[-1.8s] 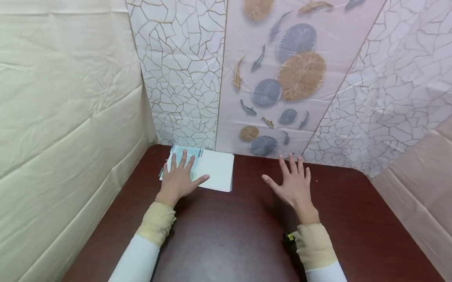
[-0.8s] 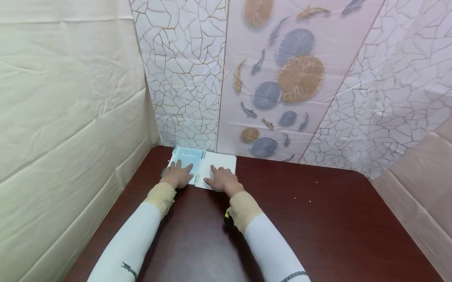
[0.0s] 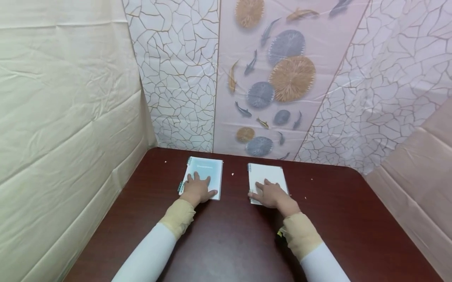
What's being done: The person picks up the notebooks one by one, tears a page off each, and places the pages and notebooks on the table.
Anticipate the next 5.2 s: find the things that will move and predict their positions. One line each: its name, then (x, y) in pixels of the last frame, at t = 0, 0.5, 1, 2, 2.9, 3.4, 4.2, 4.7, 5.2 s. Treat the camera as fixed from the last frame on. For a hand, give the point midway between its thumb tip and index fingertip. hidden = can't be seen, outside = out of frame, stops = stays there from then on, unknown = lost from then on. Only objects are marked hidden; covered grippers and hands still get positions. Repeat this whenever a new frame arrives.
white spiral notebook: (268, 183) (287, 187) (290, 188) stops
left hand: (217, 183) (223, 184) (223, 184) (229, 181) (228, 180) (232, 177) (229, 176) (229, 175) (226, 169)
right hand: (256, 187) (276, 191) (279, 193) (258, 167) (242, 165) (244, 166) (243, 170) (243, 170) (227, 183)

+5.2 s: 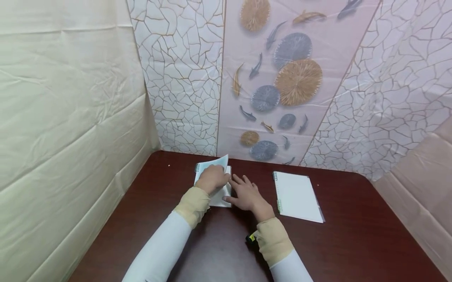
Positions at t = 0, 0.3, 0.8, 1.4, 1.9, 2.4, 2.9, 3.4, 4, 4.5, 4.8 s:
light blue spiral notebook: (213, 184) (214, 188) (208, 186) (199, 183) (196, 183) stops
left hand: (230, 174) (224, 170) (206, 162) (178, 164) (169, 166) (162, 176) (161, 186) (182, 173) (209, 177) stops

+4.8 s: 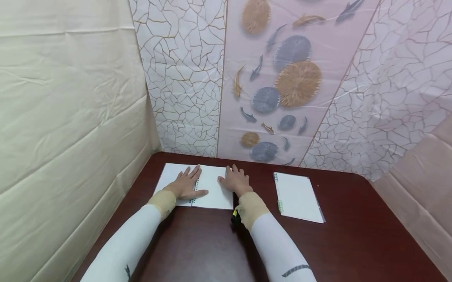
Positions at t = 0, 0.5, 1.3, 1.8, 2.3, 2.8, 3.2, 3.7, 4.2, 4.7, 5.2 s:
right hand: (228, 171) (225, 174) (228, 166) (228, 170) (228, 171) (227, 171) (228, 171) (229, 171) (229, 173) (230, 180) (231, 183)

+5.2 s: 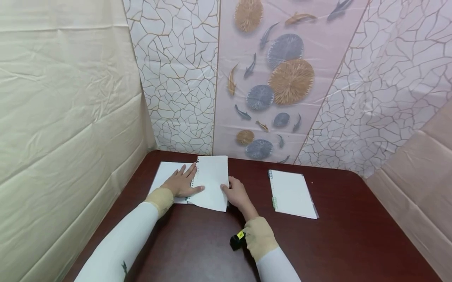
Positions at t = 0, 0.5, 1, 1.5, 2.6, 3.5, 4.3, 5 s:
white notebook page: (210, 183) (211, 183) (212, 181) (216, 184) (236, 176) (244, 183) (246, 186) (247, 185)
right hand: (226, 181) (227, 182) (226, 186) (229, 186) (250, 176) (261, 183) (264, 180) (229, 179)

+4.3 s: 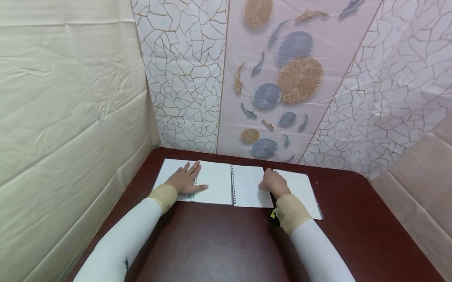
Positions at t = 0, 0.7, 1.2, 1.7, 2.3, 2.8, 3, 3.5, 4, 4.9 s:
right hand: (268, 180) (234, 178) (228, 190) (228, 191) unknown

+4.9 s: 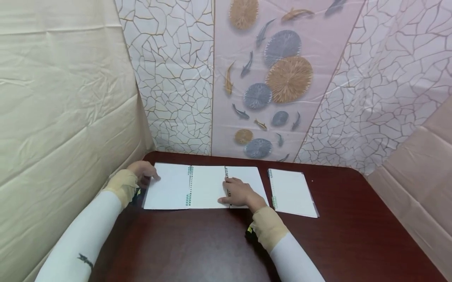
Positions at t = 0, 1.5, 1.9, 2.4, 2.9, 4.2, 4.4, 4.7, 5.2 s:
light blue spiral notebook: (190, 187) (205, 186) stops
left hand: (161, 177) (201, 152) (211, 159) (220, 163) (226, 170) (227, 152) (225, 155) (221, 157) (218, 158)
right hand: (225, 192) (225, 190) (225, 190) (225, 191) (227, 181) (244, 163) (246, 164) unknown

